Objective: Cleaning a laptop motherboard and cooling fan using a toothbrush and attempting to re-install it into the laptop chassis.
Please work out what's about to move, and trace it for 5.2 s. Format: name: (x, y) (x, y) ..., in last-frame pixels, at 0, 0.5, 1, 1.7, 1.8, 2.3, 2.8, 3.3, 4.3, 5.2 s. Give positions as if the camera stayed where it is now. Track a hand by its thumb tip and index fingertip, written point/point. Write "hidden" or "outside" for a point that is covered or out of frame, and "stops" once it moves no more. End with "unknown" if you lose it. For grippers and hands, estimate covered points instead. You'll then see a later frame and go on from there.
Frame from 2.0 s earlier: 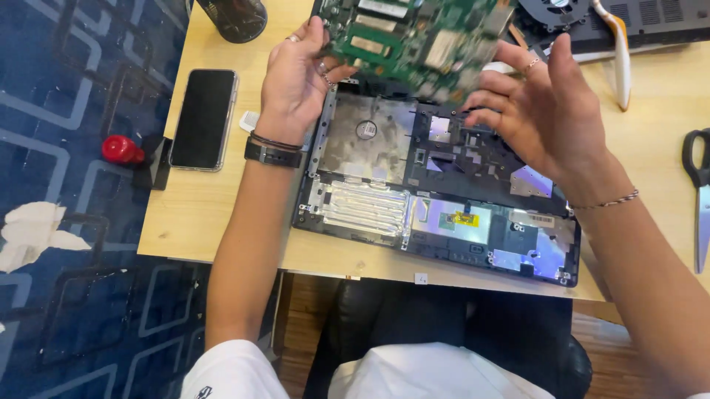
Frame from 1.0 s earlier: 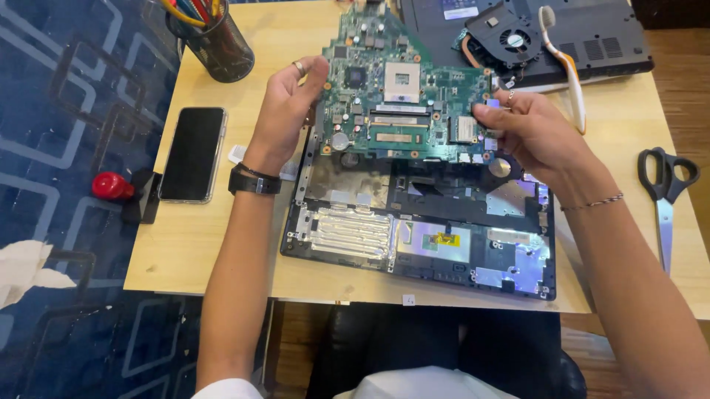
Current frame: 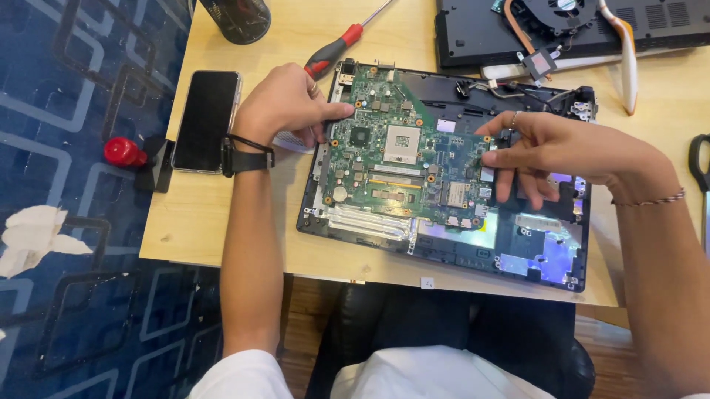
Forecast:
green laptop motherboard: (405, 155) (403, 157) (401, 156) (426, 95) (443, 67) (461, 44) (379, 159) (386, 144) (403, 134) (393, 140)
left hand: (353, 111)/(317, 129) (347, 115)/(340, 105) (338, 104)/(332, 107) (342, 49)/(341, 48) (350, 54)/(342, 25) (363, 52)/(377, 51) (360, 88)/(345, 105) (338, 63)/(330, 101) (339, 100)/(328, 103) (332, 111)/(318, 108)
right hand: (488, 162)/(473, 143) (487, 210)/(461, 137) (459, 239)/(443, 127) (519, 183)/(511, 78) (542, 139)/(571, 10) (495, 93)/(504, 58) (428, 176)/(424, 146) (442, 165)/(453, 121) (477, 104)/(475, 89) (467, 103)/(470, 92)

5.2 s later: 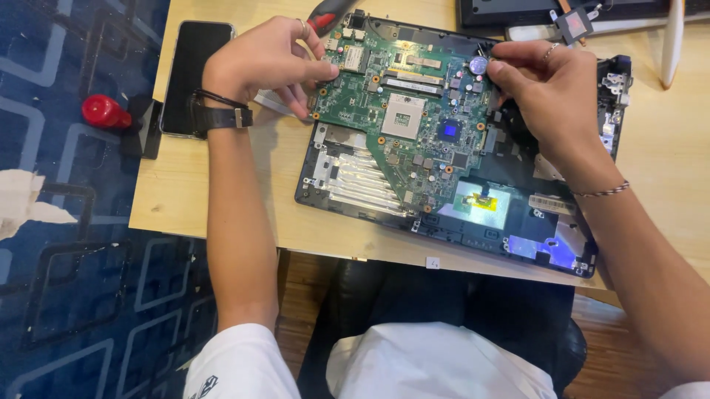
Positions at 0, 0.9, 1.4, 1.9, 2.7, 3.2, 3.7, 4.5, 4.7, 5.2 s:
green laptop motherboard: (404, 106) (437, 90) (464, 120) (452, 45) (411, 121) (444, 134) (477, 117) (591, 25) (613, 13) (469, 67)
left hand: (338, 71)/(323, 66) (373, 54)/(350, 48) (359, 24)/(361, 63) (387, 71)/(390, 47) (325, 14)/(325, 23) (364, 28)/(376, 9) (374, 28)/(366, 24) (368, 63)/(373, 48) (341, 48)/outside (332, 38)/outside
right hand: (488, 67)/(492, 54) (524, 54)/(531, 35) (549, 34)/outside (545, 42)/(565, 44) (494, 113)/(538, 128) (540, 109)/(571, 120) (577, 90)/(568, 82) (709, 25)/outside outside (574, 61)/(608, 68)

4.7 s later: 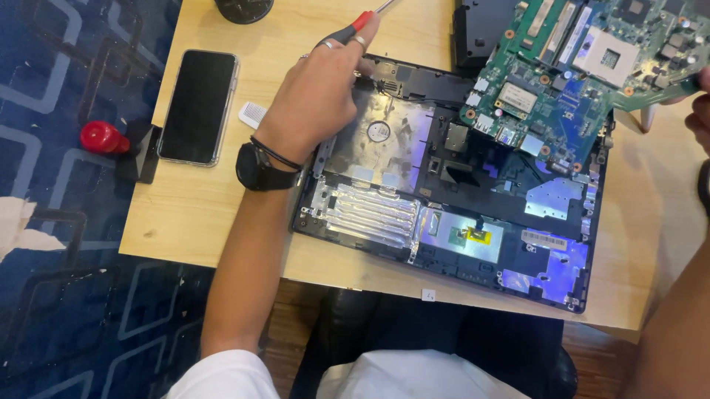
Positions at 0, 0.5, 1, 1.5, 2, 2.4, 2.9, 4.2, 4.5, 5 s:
green laptop motherboard: (592, 61) (462, 108) (448, 121) (439, 126) (414, 140) (407, 136) (406, 133) (418, 128) (423, 127) (475, 116)
left hand: (341, 87)/(376, 15) (332, 78)/(373, 12) (349, 66)/(378, 34) (345, 83)/(394, 46) (329, 45)/(366, 23) (358, 62)/(362, 46) (358, 67)/(361, 47) (343, 68)/(362, 67) (342, 66)/(361, 70) (347, 67)/(366, 69)
right hand: (695, 68)/(689, 92) (560, 109)/(591, 116) (538, 120)/(560, 116) (532, 125)/(546, 100) (496, 137)/(504, 117) (485, 131)/(498, 98) (490, 129)/(503, 92) (511, 119)/(514, 89) (518, 113)/(521, 86) (582, 100)/(573, 72)

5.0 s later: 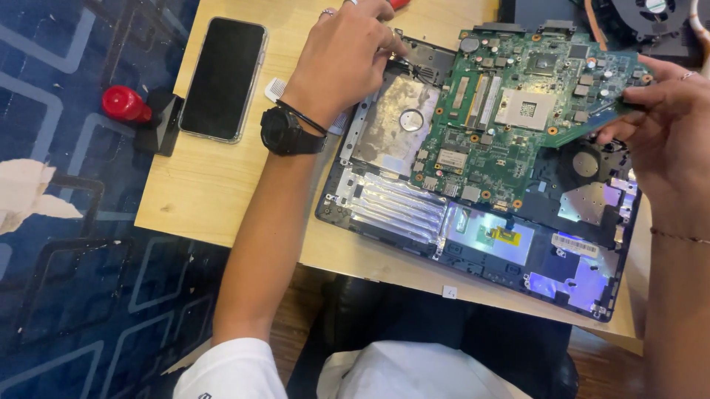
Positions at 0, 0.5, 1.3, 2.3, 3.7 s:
green laptop motherboard: (514, 111) (506, 117) (499, 117) (428, 148) (428, 140)
left hand: (385, 48)/(404, 51) (381, 60)/(410, 51) (382, 72)/(414, 66) (379, 30)/(406, 34) (384, 39)/(367, 54)
right hand: (635, 102)/(628, 71) (629, 100)/(628, 70) (619, 107)/(620, 66) (526, 141)/(529, 102) (525, 137)/(529, 109)

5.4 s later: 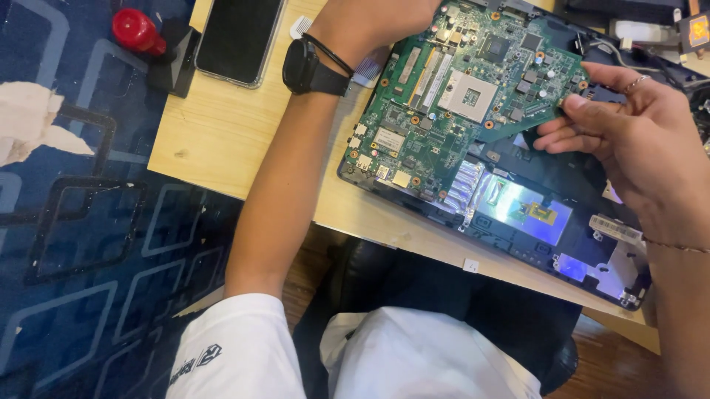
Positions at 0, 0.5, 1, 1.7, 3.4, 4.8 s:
green laptop motherboard: (456, 98) (443, 96) (444, 99) (438, 102) outside (498, 16)
right hand: (568, 106)/(581, 73) (549, 106)/(565, 74) (552, 104)/(566, 74) (571, 92)/(563, 84) (639, 54)/(625, 43) unknown

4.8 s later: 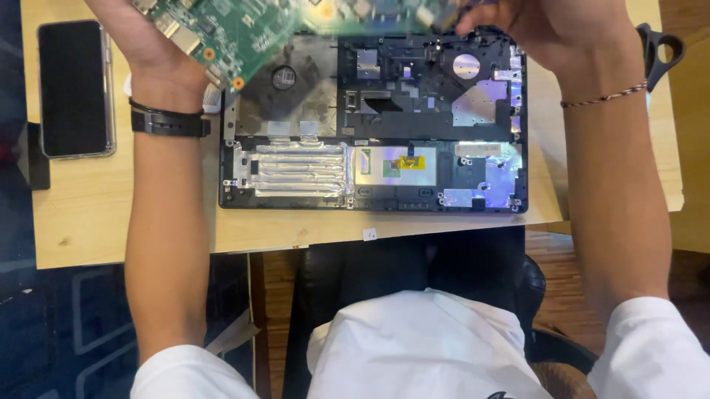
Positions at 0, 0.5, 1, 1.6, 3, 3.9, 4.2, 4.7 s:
green laptop motherboard: (300, 11) (383, 72) (382, 101) (385, 106) (396, 2) (312, 24) (288, 99) (280, 96)
left hand: (229, 3)/(216, 5) outside outside/(266, 34) (298, 47)/(289, 54) unknown

